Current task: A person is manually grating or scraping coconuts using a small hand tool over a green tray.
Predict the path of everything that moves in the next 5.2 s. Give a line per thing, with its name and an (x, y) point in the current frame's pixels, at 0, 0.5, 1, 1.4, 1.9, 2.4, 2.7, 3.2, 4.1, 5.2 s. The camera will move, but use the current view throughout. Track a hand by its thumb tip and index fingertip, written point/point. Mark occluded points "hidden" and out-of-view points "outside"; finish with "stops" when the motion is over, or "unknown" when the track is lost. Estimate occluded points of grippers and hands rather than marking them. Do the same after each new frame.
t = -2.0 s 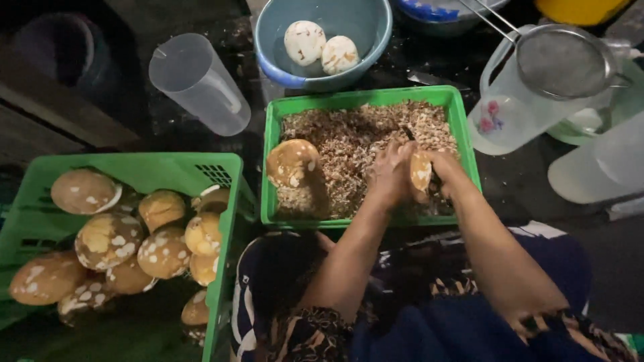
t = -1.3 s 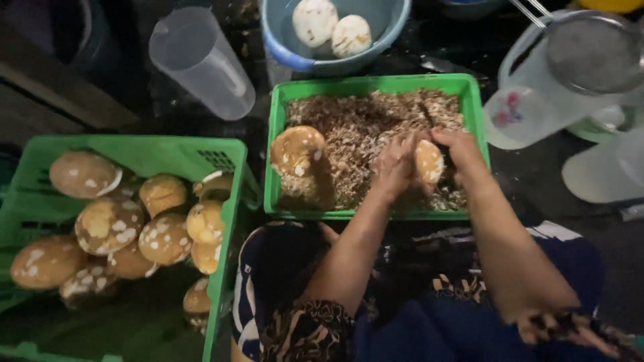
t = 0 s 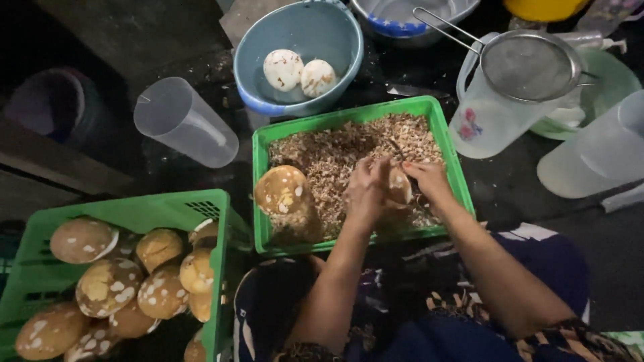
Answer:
coconut, tan skin peeled to white: (396, 185) (387, 184) (390, 185) (393, 184) (392, 183) (387, 183) (390, 180) (394, 180) (382, 178) (386, 173)
small dark peeling knife: (395, 149) (374, 177) (389, 152) (397, 146) (399, 152) (385, 164) (393, 144) hidden hidden hidden
left hand: (410, 218)/(391, 160) (394, 205)/(378, 167) (386, 191)/(397, 161) (400, 218)/(388, 166) (399, 210)/(386, 161) (403, 206)/(378, 159) (403, 217)/(387, 163) (403, 213)/(389, 159) (399, 207)/(373, 161) (402, 203)/(382, 154)
right hand: (402, 166)/(401, 162) (394, 189)/(385, 168) (397, 164)/(399, 164) (399, 157)/(401, 159) (401, 165)/(403, 169) (392, 175)/(400, 169) (390, 169)/(390, 168) (397, 165)/(389, 161) (397, 178)/(395, 171) (404, 163)/(405, 159)

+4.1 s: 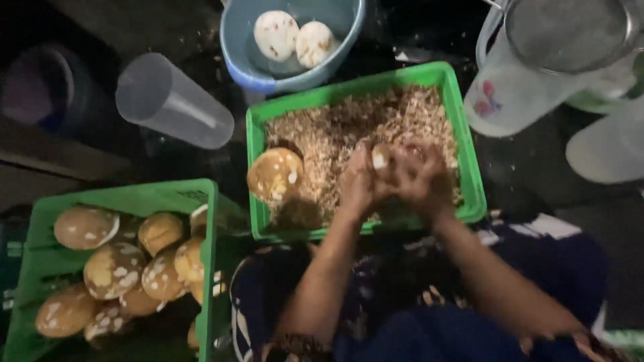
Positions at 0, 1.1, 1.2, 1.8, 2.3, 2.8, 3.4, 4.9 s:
small dark peeling knife: hidden hidden (366, 161) (376, 145) (371, 151) (366, 157) (359, 151) (421, 116)
left hand: (402, 195)/(374, 143) (404, 193)/(383, 137) (394, 175)/(387, 143) (390, 188)/(378, 151) (400, 197)/(381, 137) (402, 178)/(386, 151) (390, 194)/(379, 156) (400, 203)/(384, 142)
right hand: (400, 165)/(398, 156) (408, 147)/(410, 141) (392, 171)/(387, 159) (392, 160)/(390, 157) (399, 150)/(411, 139) (386, 166)/(384, 157) (369, 164)/(367, 150) (419, 137)/(424, 130)

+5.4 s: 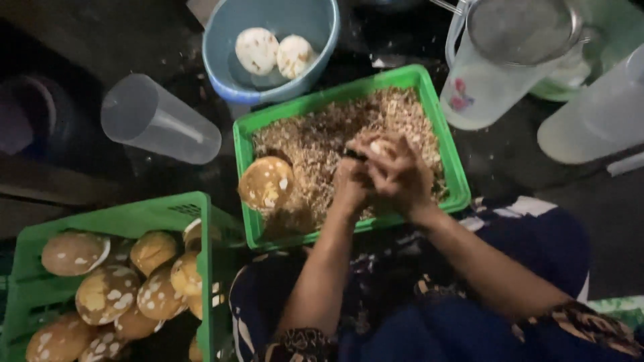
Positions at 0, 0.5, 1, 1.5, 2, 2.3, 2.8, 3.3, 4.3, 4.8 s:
small dark peeling knife: (355, 154) (360, 150) (364, 146) (369, 143) (403, 122) (365, 144) (380, 110) (389, 127) (382, 118) (391, 122)
left hand: (381, 192)/(372, 167) (389, 185)/(386, 139) (399, 186)/(376, 136) (388, 169)/(368, 143) (399, 166)/(367, 143) (383, 167)/(359, 131) (383, 179)/(368, 130) (381, 195)/(374, 138) (398, 196)/(377, 137) (390, 192)/(366, 145)
right hand: (368, 164)/(361, 150) (380, 143)/(375, 133) (382, 134)/(384, 135) (378, 151)/(372, 137) (397, 139)/(398, 139) (376, 156)/(368, 141) (373, 148)/(366, 136) (383, 138)/(389, 137) (388, 139)/(383, 137) (388, 124)/(388, 136)

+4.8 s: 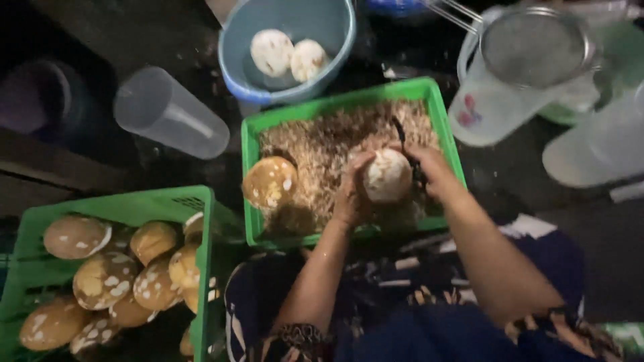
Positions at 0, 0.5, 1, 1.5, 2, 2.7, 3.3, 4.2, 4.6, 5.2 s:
coconut, tan skin peeled to white: (387, 175) (389, 170) (386, 167) (390, 168) (388, 174) (384, 166) (386, 173) (388, 161) (381, 166) (381, 162)
small dark peeling knife: (399, 132) (400, 130) (402, 129) (403, 127) (385, 144) (362, 167) (396, 131) (359, 153) (389, 127) (367, 150)
left hand: (393, 201)/(374, 154) (403, 203)/(383, 149) (406, 191)/(378, 144) (407, 201)/(382, 146) (389, 178)/(383, 149) (395, 173)/(389, 160) (398, 197)/(381, 149) (395, 191)/(379, 149) (385, 197)/(384, 145) (398, 193)/(375, 142)
right hand: (397, 134)/(395, 146) (406, 153)/(414, 140) (391, 153)/(397, 141) (399, 146)/(397, 145) (390, 164)/(391, 158) (382, 183)/(374, 166) (406, 144)/(400, 148) (383, 175)/(378, 157) (387, 142)/(393, 138) (389, 145)/(397, 131)

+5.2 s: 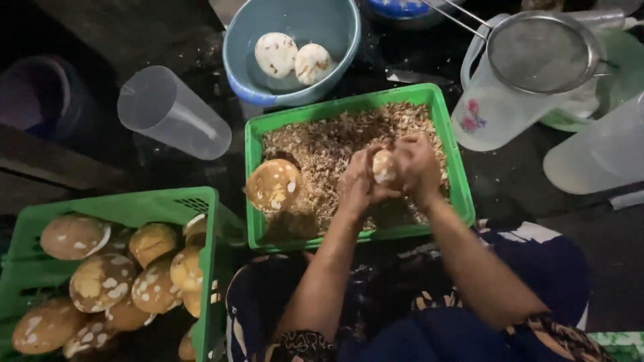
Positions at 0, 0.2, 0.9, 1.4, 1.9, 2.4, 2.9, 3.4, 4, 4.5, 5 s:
small dark peeling knife: (371, 155) (363, 163) (399, 132) (373, 155) (368, 160) (363, 166) (363, 167) (363, 168) (360, 167) hidden hidden
left hand: (402, 199)/(380, 148) (389, 194)/(376, 165) (404, 196)/(363, 152) (388, 192)/(374, 157) (400, 204)/(386, 149) (388, 180)/(379, 149) (405, 190)/(383, 147) (399, 189)/(376, 146) (391, 189)/(370, 156) (404, 193)/(383, 143) (404, 194)/(378, 145)
right hand: (393, 151)/(400, 138) (379, 176)/(368, 159) (401, 143)/(402, 143) (384, 169)/(380, 153) (391, 151)/(387, 147) (381, 179)/(373, 161) (395, 154)/(391, 145) (381, 177)/(377, 166) (370, 184)/(380, 167) (385, 169)/(400, 143) (389, 145)/(397, 141)

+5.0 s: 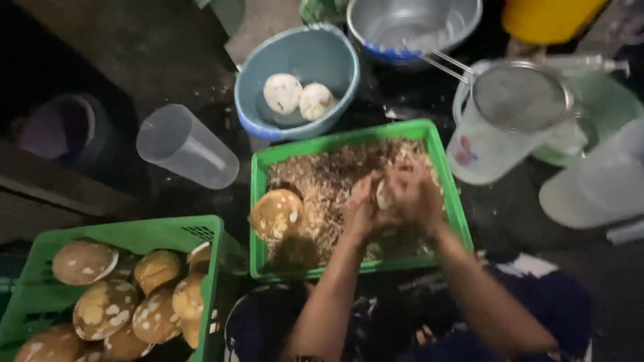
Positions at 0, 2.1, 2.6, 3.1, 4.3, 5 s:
coconut, tan skin peeled to white: (386, 195) (283, 114) stops
small dark peeling knife: hidden hidden hidden (402, 184) (388, 173) (403, 173)
brown coconut with white cracked edge: (85, 262) (85, 262) (85, 262) (54, 266) (384, 205) (381, 205)
left hand: (403, 223)/(377, 175) (92, 303)/(55, 308) (100, 262)/(57, 243) (91, 262)/(23, 270) (398, 239)/(369, 185) (395, 240)/(369, 179)

